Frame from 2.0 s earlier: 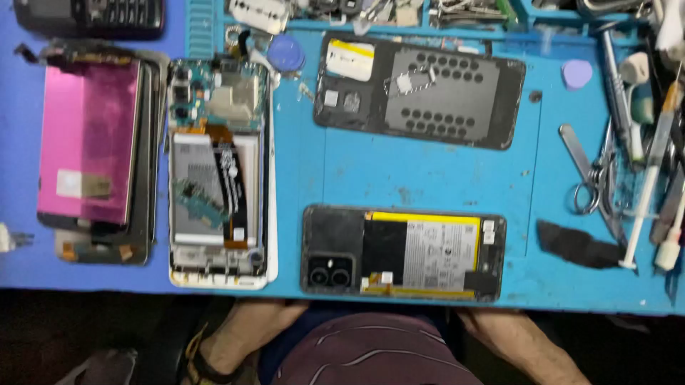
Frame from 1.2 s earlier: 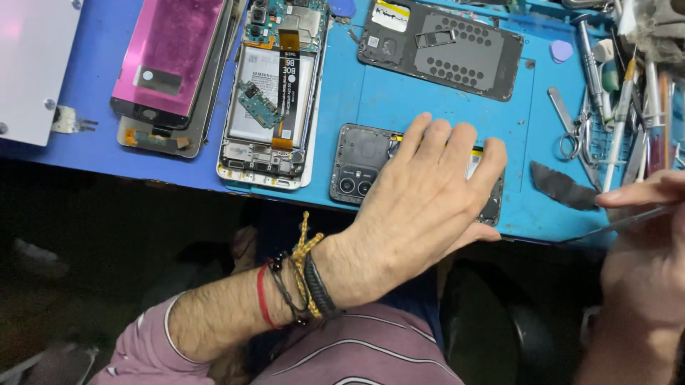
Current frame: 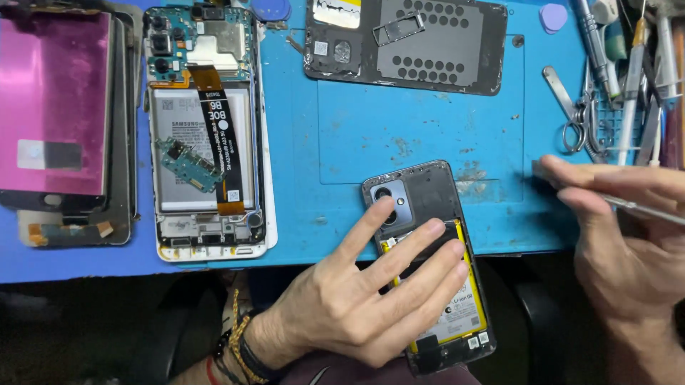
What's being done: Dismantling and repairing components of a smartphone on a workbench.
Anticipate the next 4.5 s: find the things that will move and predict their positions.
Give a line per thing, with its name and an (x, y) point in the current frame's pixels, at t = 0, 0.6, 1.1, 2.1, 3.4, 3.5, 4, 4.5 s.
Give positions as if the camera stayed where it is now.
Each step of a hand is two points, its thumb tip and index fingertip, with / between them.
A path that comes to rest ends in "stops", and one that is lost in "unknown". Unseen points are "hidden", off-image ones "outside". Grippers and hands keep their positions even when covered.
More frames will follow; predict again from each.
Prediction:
open black smartphone with yellow-edged battery: (429, 267) (423, 259) (416, 259) (415, 259) (417, 261) (417, 264) (426, 272) (432, 271)
slim metal scraper tool: (619, 203) (538, 261) (513, 258) (516, 251) (530, 252) (522, 239) (484, 174) (482, 216)
left hand: (442, 286)/(465, 272) (448, 268)/(452, 261) (446, 269)/(448, 265) (446, 266)/(440, 271) (446, 267)/(442, 274) (447, 271)/(439, 279) (454, 276)/(450, 277) (454, 276)/(456, 270)
right hand: (562, 187)/(601, 175) (482, 217)/(501, 225) (476, 250)/(464, 224) (484, 259)/(467, 227) (485, 227)/(488, 215) (573, 187)/(558, 178) (481, 182)/(462, 163) (508, 150)/(473, 137)

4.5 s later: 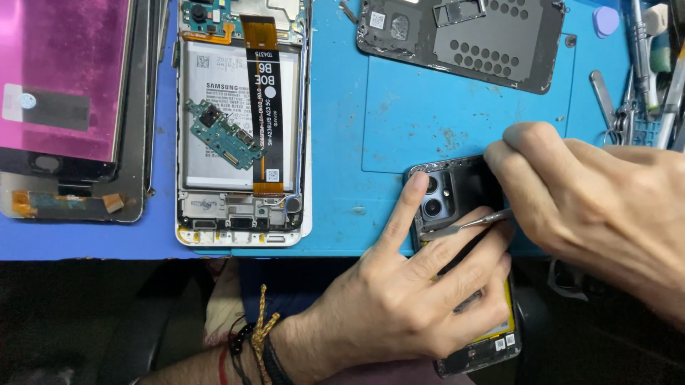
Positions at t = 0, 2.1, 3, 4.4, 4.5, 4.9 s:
open black smartphone with yellow-edged battery: (464, 265) (471, 284) (451, 272) (452, 273) (452, 275) (448, 277)
slim metal scraper tool: (508, 214) (666, 231) (592, 259) (579, 232) (579, 230) (552, 223)
left hand: (484, 272)/(490, 266) (486, 307)/(487, 328) (466, 283)/(466, 298) (466, 284)/(464, 303) (468, 284)/(467, 303) (460, 283)/(460, 304)
right hand: (542, 149)/(510, 132) (650, 304)/(614, 222) (543, 259)/(544, 245) (537, 279)/(542, 237) (542, 260)/(548, 235) (520, 248)/(515, 240)

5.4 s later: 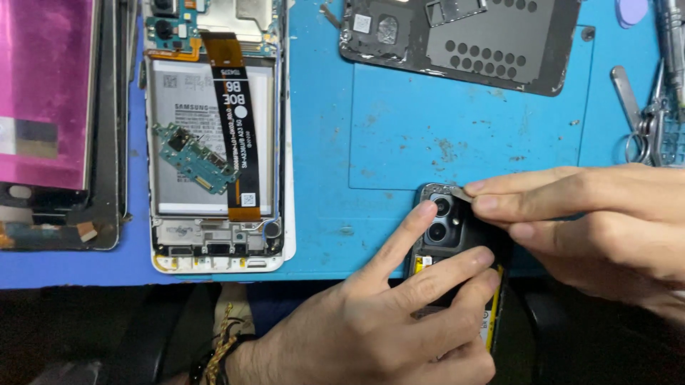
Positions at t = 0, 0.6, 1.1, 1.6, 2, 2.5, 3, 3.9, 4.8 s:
open black smartphone with yellow-edged battery: (453, 297) (452, 299) (452, 299) (454, 298) (451, 302) (450, 301) (448, 302) (449, 303) (452, 313)
slim metal scraper tool: (565, 235) (560, 238) (568, 236) (590, 240) (561, 239) (565, 233) (568, 232) (555, 231) (573, 251)
left hand: (470, 304)/(469, 330) (467, 301)/(468, 327) (466, 300)/(464, 332) (473, 309)/(467, 336) (470, 312)/(466, 333) (470, 319)/(462, 334) (469, 316)/(462, 337) (473, 321)/(466, 337) (466, 332)/(469, 345)
right hand: (525, 250)/(536, 257) (535, 261)/(526, 261) (528, 256)/(534, 255) (555, 247)/(567, 250) (524, 253)/(526, 260) (523, 251)/(522, 254) (521, 244)/(538, 246) (510, 244)/(521, 251) (514, 263)/(525, 265)

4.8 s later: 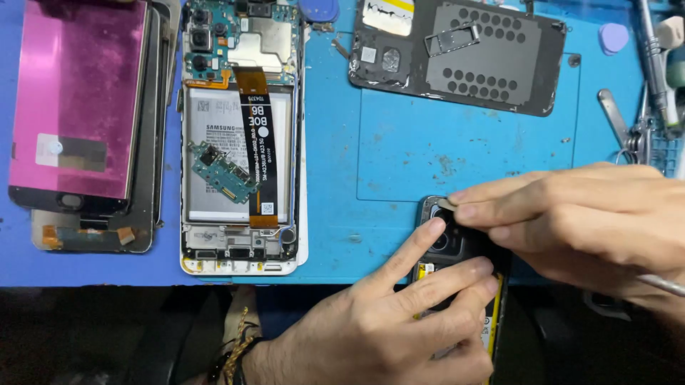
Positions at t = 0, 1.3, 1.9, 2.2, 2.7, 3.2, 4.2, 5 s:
open black smartphone with yellow-edged battery: (454, 304) (448, 300) (447, 301) (445, 302) (443, 300) stops
slim metal scraper tool: (562, 247) (555, 236) (536, 234) (532, 236) (533, 232) (538, 232) (543, 237) (555, 236)
left hand: (467, 321)/(469, 331) (466, 309)/(457, 323) (467, 311)/(455, 328) (464, 314)/(457, 326) (459, 313)/(452, 325) (464, 317)/(454, 326) (463, 318)/(449, 324) (457, 310)/(449, 322)
right hand: (509, 258)/(520, 262) (528, 249)/(523, 257) (506, 243)/(508, 256) (502, 247)/(504, 259) (504, 243)/(512, 252) (520, 241)/(522, 248) (500, 252)/(517, 255) (520, 259)/(522, 248)

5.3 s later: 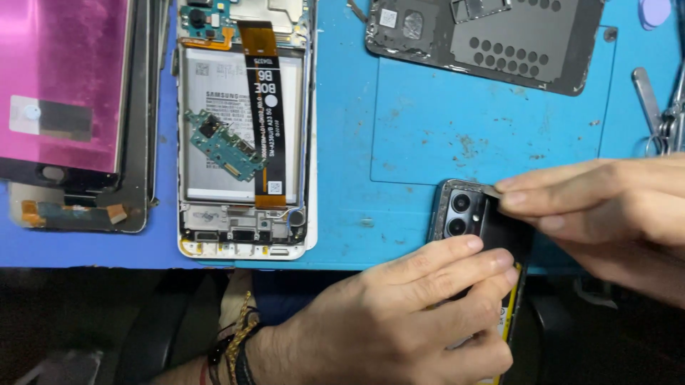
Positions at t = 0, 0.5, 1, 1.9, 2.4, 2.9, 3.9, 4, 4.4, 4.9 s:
open black smartphone with yellow-edged battery: (468, 294) (467, 299) (468, 300) (467, 296) (470, 297) (468, 298) (481, 302) (480, 302) (472, 303) (473, 305)
slim metal scraper tool: (594, 228) (572, 227) (572, 234) (590, 230) (594, 231) (592, 232) (675, 198) (661, 205) (645, 198) (629, 215)
left hand: (493, 321)/(488, 323) (498, 341)/(484, 329) (489, 324)/(483, 329) (490, 319)/(485, 328) (493, 312)/(479, 328) (490, 318)/(481, 329) (474, 329)/(497, 332) (451, 328)/(473, 315) (437, 337)/(466, 312) (467, 304)/(485, 297)
right hand: (547, 240)/(562, 248) (516, 243)/(526, 250) (516, 257)/(534, 251) (561, 249)/(557, 251) (554, 245)/(576, 255) (560, 235)/(573, 259) (607, 194)/(591, 186) (611, 199)/(610, 194) (579, 201)/(632, 187) (573, 212)/(630, 197)

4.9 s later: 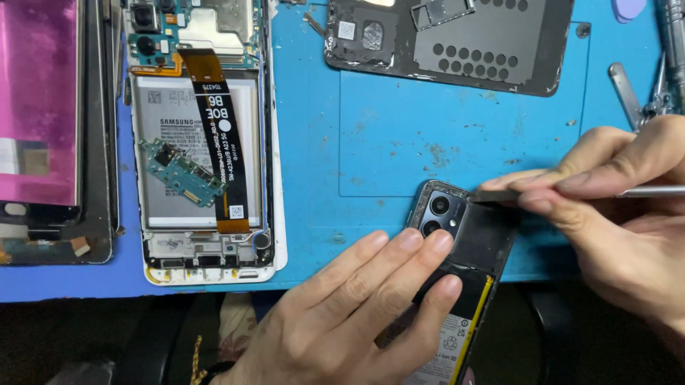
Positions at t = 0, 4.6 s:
open black smartphone with yellow-edged battery: (435, 297) (435, 277)
slim metal scraper tool: (595, 194) (581, 209)
left hand: (430, 296)/(445, 289) (433, 287)/(444, 269)
right hand: (540, 193)/(595, 175) (575, 206)/(559, 205)

